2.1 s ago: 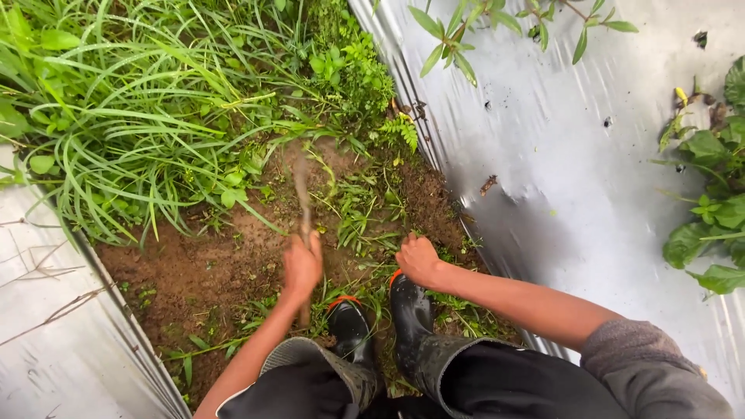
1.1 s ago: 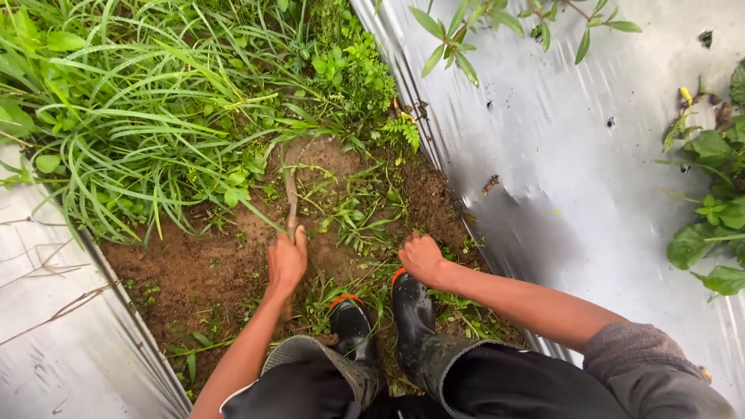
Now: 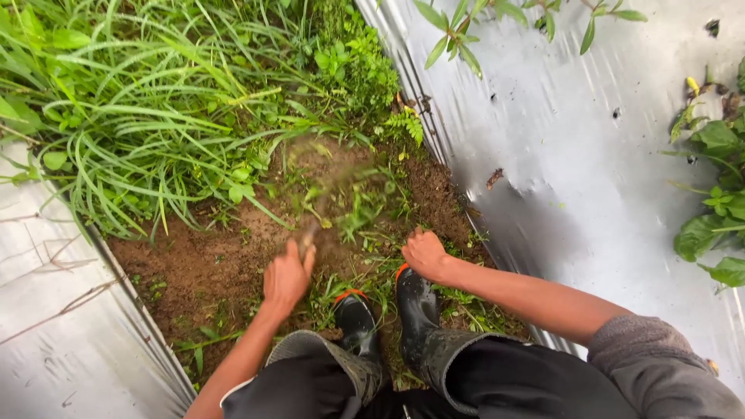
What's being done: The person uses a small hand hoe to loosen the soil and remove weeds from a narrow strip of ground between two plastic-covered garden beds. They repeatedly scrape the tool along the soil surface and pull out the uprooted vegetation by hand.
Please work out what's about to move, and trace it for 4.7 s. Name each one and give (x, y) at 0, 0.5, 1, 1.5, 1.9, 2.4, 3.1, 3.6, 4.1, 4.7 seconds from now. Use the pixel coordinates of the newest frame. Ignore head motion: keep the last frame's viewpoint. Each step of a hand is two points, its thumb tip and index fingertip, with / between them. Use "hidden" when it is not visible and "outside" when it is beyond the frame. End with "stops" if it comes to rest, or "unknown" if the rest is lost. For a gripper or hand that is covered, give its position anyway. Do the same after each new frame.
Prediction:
curved hand sickle with wooden handle: (306, 239) (299, 219) (315, 235) (318, 254) (310, 247) (280, 269) (272, 258) (333, 254) (280, 149) (417, 249)
clump of uprooted green weeds: (368, 212) (368, 212) (368, 212) (368, 212) (368, 212) (368, 212) (371, 236) (413, 267) (398, 272) (398, 272)
left hand: (312, 249)/(299, 256) (311, 228)/(308, 242) (328, 249)/(316, 253) (327, 270)/(313, 272) (319, 261)/(308, 268) (289, 278)/(275, 282) (279, 268)/(276, 279) (336, 272)/(317, 269) (305, 162)/(288, 179) (427, 252)/(430, 262)
right hand: (420, 252)/(414, 262) (416, 259)/(420, 262) (411, 255)/(417, 260) (414, 258)/(416, 251) (413, 252)/(414, 254) (387, 238)/(390, 238) (368, 215)/(354, 198) (402, 283)/(400, 267) (412, 203)/(409, 193) (416, 177)/(422, 183)

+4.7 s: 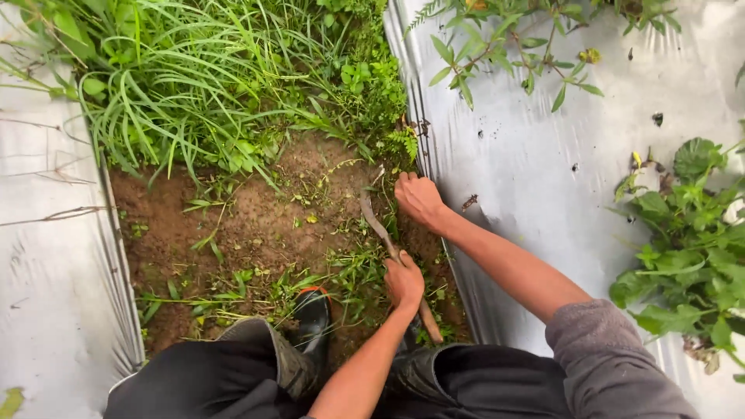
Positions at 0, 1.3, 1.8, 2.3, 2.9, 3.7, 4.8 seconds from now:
curved hand sickle with wooden handle: (392, 250) (420, 237) (419, 237) (413, 221) (421, 244) (420, 232) (428, 246)
left hand: (401, 253)/(401, 266) (423, 233)/(431, 241) (426, 234)/(443, 250) (420, 217)/(430, 232) (432, 247)/(441, 264) (427, 228)/(438, 243) (434, 248)/(440, 250)
right hand: (405, 188)/(409, 194) (409, 183)/(410, 187) (411, 197)/(416, 199) (420, 167)/(430, 145) (432, 158)/(430, 141) (425, 151)/(430, 138) (427, 160)/(427, 138)

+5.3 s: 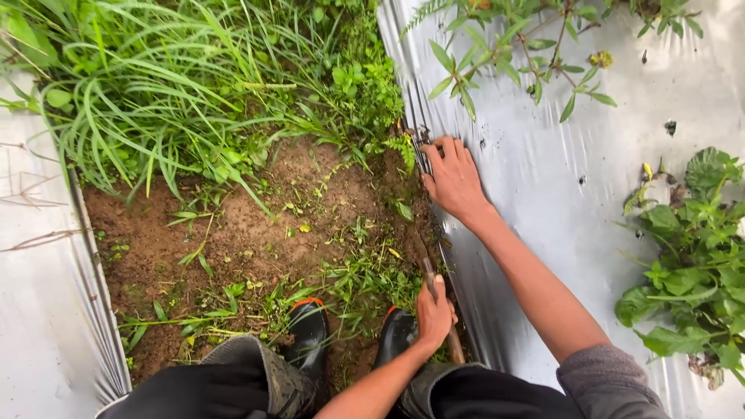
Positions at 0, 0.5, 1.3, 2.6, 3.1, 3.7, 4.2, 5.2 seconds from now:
curved hand sickle with wooden handle: (428, 275) (416, 275) (411, 259) (408, 257) (417, 266) (376, 245) (318, 139) (280, 238)
left hand: (436, 282)/(443, 281) (417, 272)/(434, 295) (422, 260)/(414, 269) (419, 257)/(419, 269) (426, 270)/(432, 281) (383, 242)/(391, 257) (335, 150)/(317, 153) (289, 252)/(280, 258)
right hand: (428, 174)/(425, 153) (433, 175)/(423, 154) (429, 173)/(422, 162) (429, 175)/(423, 163) (430, 175)/(424, 164) (404, 193)/(410, 193) (387, 233)/(387, 235) (375, 176)/(381, 148)

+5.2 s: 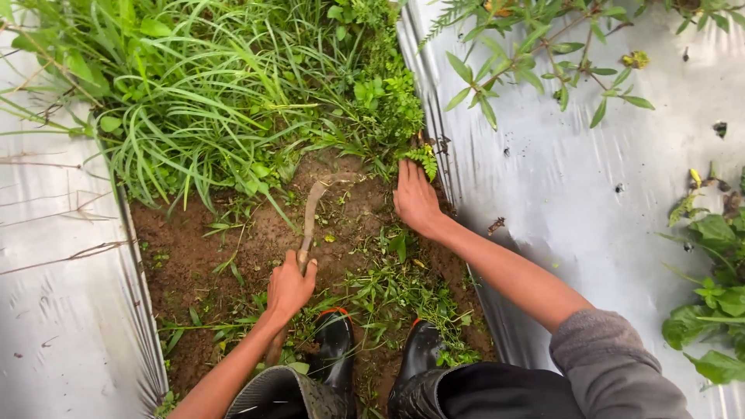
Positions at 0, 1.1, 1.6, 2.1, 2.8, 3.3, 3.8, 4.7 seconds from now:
curved hand sickle with wooden handle: (304, 250) (318, 214) (315, 220) (310, 231) (326, 229) (316, 235) (315, 267) (332, 243)
left hand: (313, 264)/(304, 269) (325, 228)/(321, 228) (320, 229)/(317, 231) (321, 235)/(313, 242) (335, 240)/(323, 245) (321, 246)/(312, 252) (319, 272)/(310, 276) (345, 248)/(336, 257)
right hand: (397, 188)/(402, 160) (399, 205)/(404, 207) (404, 228)/(408, 226) (411, 267)/(417, 268) (404, 282)/(402, 271) (400, 286)/(410, 279) (404, 281)/(412, 281) (389, 311)/(415, 290)

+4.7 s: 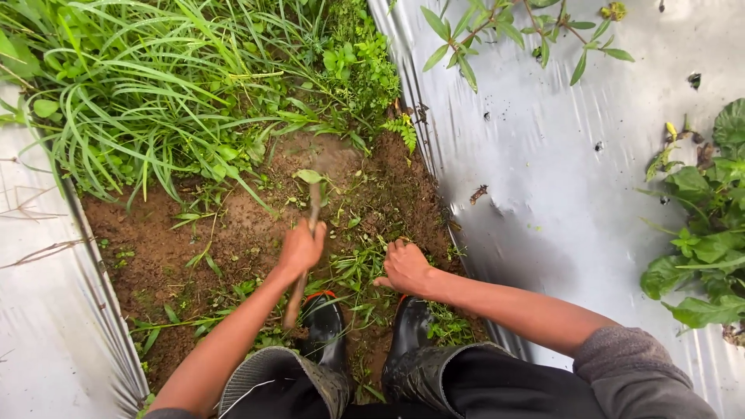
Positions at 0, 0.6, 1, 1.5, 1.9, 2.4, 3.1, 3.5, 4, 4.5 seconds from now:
curved hand sickle with wooden handle: (312, 223) (299, 209) (309, 255) (318, 245) (305, 271) (284, 250) (298, 256) (304, 267) (248, 271) (250, 263)
left hand: (326, 228)/(317, 238) (308, 220)/(298, 227) (311, 269)/(300, 264) (322, 260)/(310, 254) (308, 281)/(297, 272) (291, 257)/(285, 264) (307, 261)/(296, 254) (306, 276)/(300, 269) (258, 279)/(251, 281) (260, 270)/(255, 278)
right hand: (376, 288)/(401, 264) (400, 268)/(399, 262) (398, 265)/(400, 268) (398, 257)/(406, 266) (371, 252)/(392, 241) (389, 229)/(385, 215) (389, 266)/(398, 255) (383, 261)/(390, 255) (360, 240)/(347, 209) (351, 292)/(335, 239)

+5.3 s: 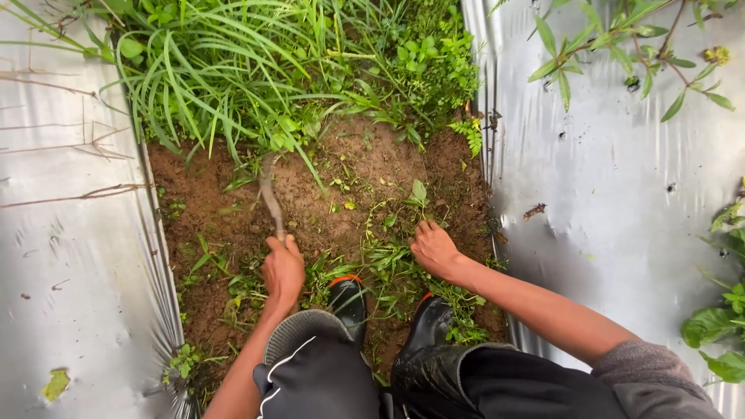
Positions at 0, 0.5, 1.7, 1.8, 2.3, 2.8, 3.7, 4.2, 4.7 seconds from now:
curved hand sickle with wooden handle: (281, 233) (292, 250) (292, 239) (312, 248) (302, 236) (295, 268) (313, 236) (304, 203) (322, 251)
left hand: (291, 240)/(285, 247) (300, 257)/(294, 265) (310, 247)/(297, 252) (319, 258)/(306, 256) (309, 249)/(300, 250) (303, 275)/(291, 280) (321, 247)/(308, 249) (317, 213)/(304, 213) (331, 265)/(318, 262)
right hand: (412, 250)/(422, 245) (412, 248)/(424, 247) (413, 248)/(422, 238) (414, 247)/(423, 237) (414, 246)/(423, 241) (421, 244)/(427, 251) (421, 253)/(432, 250) (419, 243)/(429, 250) (424, 259)/(430, 250)

